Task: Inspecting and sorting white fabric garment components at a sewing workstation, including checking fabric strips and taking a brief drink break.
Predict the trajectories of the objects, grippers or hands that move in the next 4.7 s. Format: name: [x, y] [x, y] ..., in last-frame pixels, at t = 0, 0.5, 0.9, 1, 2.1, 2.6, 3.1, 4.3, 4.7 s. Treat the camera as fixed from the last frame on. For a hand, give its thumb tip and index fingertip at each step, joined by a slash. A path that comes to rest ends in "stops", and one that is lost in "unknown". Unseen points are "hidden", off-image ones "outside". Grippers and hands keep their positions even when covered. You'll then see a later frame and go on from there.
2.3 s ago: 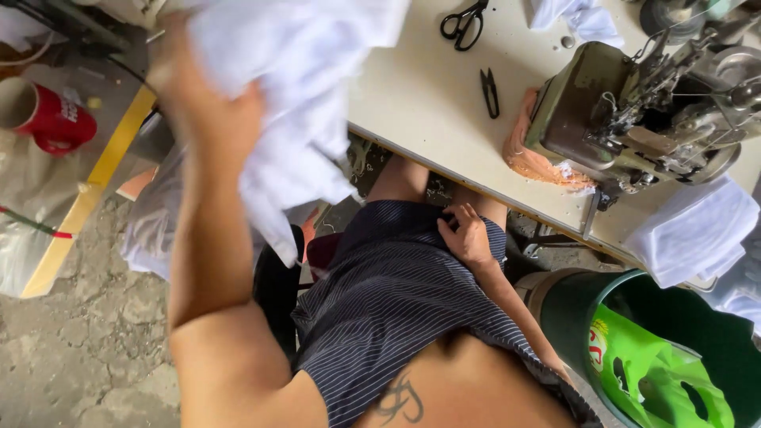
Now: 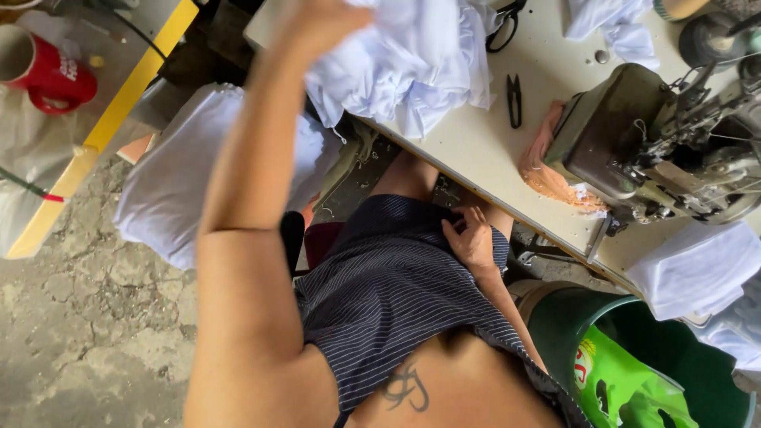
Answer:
crumpled white fabric bundle: hidden [409, 50] [415, 35] [421, 20] outside stops
stack of white fabric panels: [190, 172] [190, 172] [190, 172] [190, 172] [222, 176] [224, 174] [223, 176] [445, 85] [448, 81]
right hand: [444, 222]/[452, 213] [460, 212]/[466, 206] [441, 35]/[482, 35] [440, 23]/[477, 24] [426, 127]/[458, 95] [432, 128]/[458, 102] [471, 86]/[516, 72] [487, 164]/[501, 153] [477, 187]/[489, 177]

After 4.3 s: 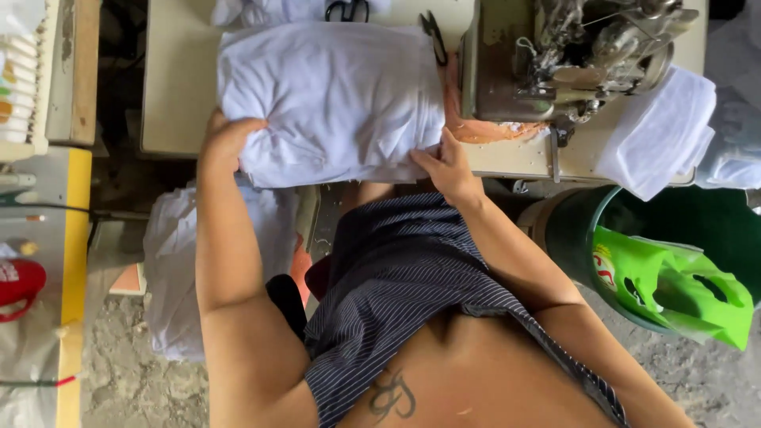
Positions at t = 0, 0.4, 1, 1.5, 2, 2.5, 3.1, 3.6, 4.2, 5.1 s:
stack of white fabric panels: [331, 105] [324, 103] [360, 115] stops
white fabric garment panel: hidden hidden [340, 111] [339, 110] [341, 104] [339, 103] [329, 182] [415, 133] [404, 146] [420, 142]
left hand: [268, 123]/[241, 108] [308, 122]/[286, 94] [398, 160]/[399, 159] [392, 164]/[406, 155] [399, 148]/[398, 146] [354, 129]/[354, 127] [202, 75]/[208, 72] [518, 88]/[507, 81] [535, 148]/[534, 110] [482, 170]/[481, 143]
right hand: [412, 149]/[420, 130] [416, 173]/[422, 158] [408, 163]/[407, 160] [405, 157]/[411, 154] [406, 142]/[406, 146] [411, 156]/[412, 162] [403, 177]/[403, 177] [469, 171]/[465, 169] [475, 203]/[475, 204] [546, 99]/[563, 104]

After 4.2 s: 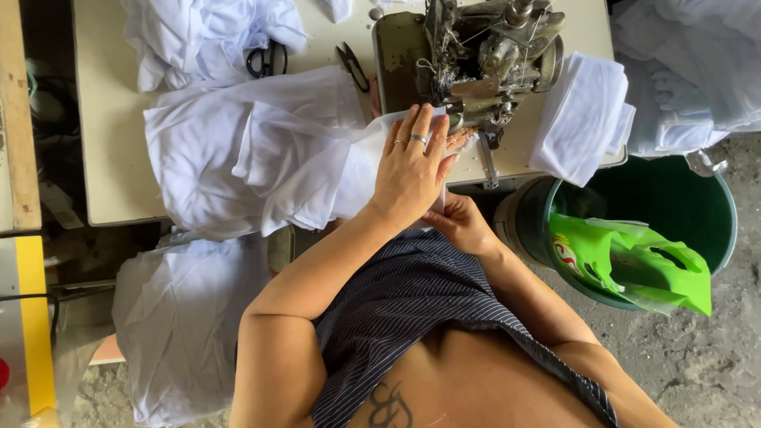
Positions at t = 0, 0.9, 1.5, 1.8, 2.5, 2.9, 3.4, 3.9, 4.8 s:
white fabric garment panel: [339, 172] [350, 167] [356, 170] stops
white fabric strip: hidden hidden hidden hidden [590, 117] [651, 158] [446, 188] [427, 174] [412, 187]
left hand: [457, 154]/[447, 119] [406, 186]/[400, 160] [407, 193]/[405, 176] [471, 195]/[472, 192] [537, 178]/[548, 158] [578, 202]/[571, 141] [453, 166]/[453, 171] [393, 148]/[387, 153] [400, 139]/[400, 128]
right hand: [412, 217]/[412, 218] [460, 105]/[477, 107] [667, 270]/[672, 267] [604, 203]/[608, 188] [571, 152]/[573, 150] [614, 158]/[610, 160] [460, 213]/[457, 194] [480, 189]/[476, 183] [434, 240]/[441, 237]

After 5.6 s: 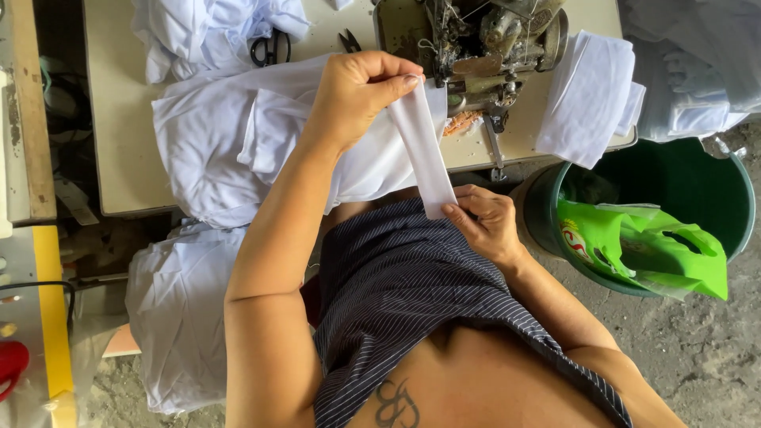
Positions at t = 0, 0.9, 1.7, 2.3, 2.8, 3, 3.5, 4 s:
white fabric garment panel: [369, 164] [369, 164] [350, 130] [351, 119] [361, 111] [367, 107] [366, 102] [354, 94]
white fabric strip: [423, 149] [437, 156] [437, 157] [432, 117] [435, 99] [434, 88] [430, 71] [417, 39]
left hand: [417, 81]/[420, 70] [433, 86]/[428, 80] [434, 132]/[452, 110] [433, 127]/[447, 106] [435, 126]/[449, 106] [437, 135]/[452, 115] [449, 120]/[449, 109] [447, 109]/[442, 102]
right hand: [443, 209]/[442, 209] [445, 220]/[450, 227] [442, 214]/[446, 194] [464, 126]/[444, 115] [460, 132]/[449, 124] [459, 121]/[449, 112] [456, 124]/[453, 125] [480, 133]/[459, 126]

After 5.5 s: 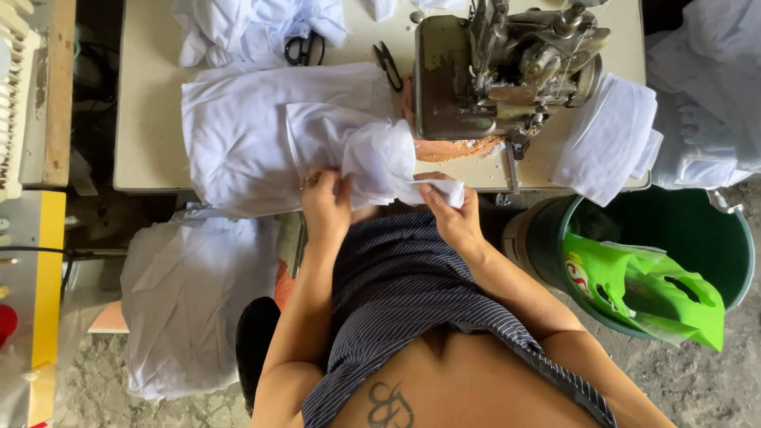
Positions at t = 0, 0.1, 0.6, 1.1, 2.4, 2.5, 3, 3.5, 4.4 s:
white fabric garment panel: [378, 160] [366, 166] [370, 199] [357, 227] [373, 154] [377, 152] [392, 152] stops
white fabric strip: [434, 188] [421, 204] hidden hidden hidden hidden hidden hidden hidden
white fabric strip: hidden hidden hidden hidden hidden hidden [614, 131] [665, 163] [471, 167]
left hand: [348, 174]/[338, 176] [323, 163]/[325, 171] [346, 138]/[356, 162] [262, 203]/[275, 203] [488, 157]/[483, 113] [498, 153]/[485, 106] [554, 180]/[560, 171] [566, 169]/[562, 161] [433, 148]/[424, 145]
right hand: [417, 189]/[415, 197] [405, 215]/[400, 207] [383, 202]/[378, 181] [429, 203]/[419, 210] [451, 203]/[445, 198] [484, 198]/[481, 188] [584, 182]/[585, 178] [684, 177]/[682, 172] [534, 186]/[528, 175]

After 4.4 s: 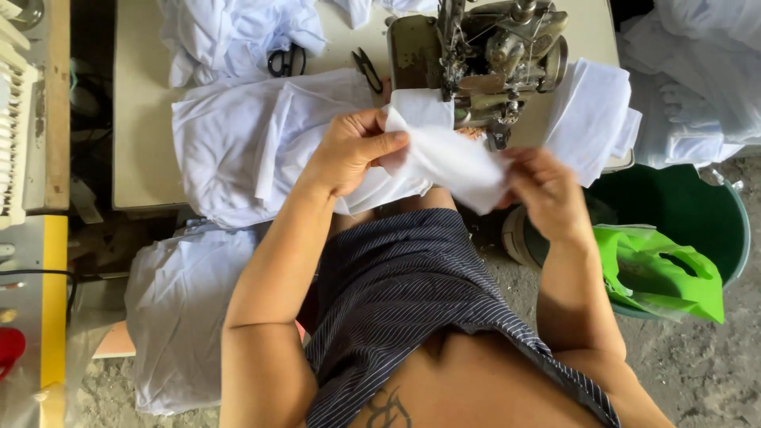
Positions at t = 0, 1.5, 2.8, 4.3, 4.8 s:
white fabric garment panel: [375, 184] [375, 184] [375, 184] [356, 150] [367, 138]
white fabric strip: [449, 157] [432, 146] [433, 170] [443, 178] [443, 154]
left hand: [409, 140]/[401, 139] [418, 84]/[419, 77] [436, 107]/[434, 109] [435, 148]/[461, 126] [440, 138]/[455, 124]
right hand: [514, 171]/[506, 161] [451, 220]/[455, 221] [428, 232]/[431, 231] [438, 214]/[444, 203] [475, 149]/[454, 141]

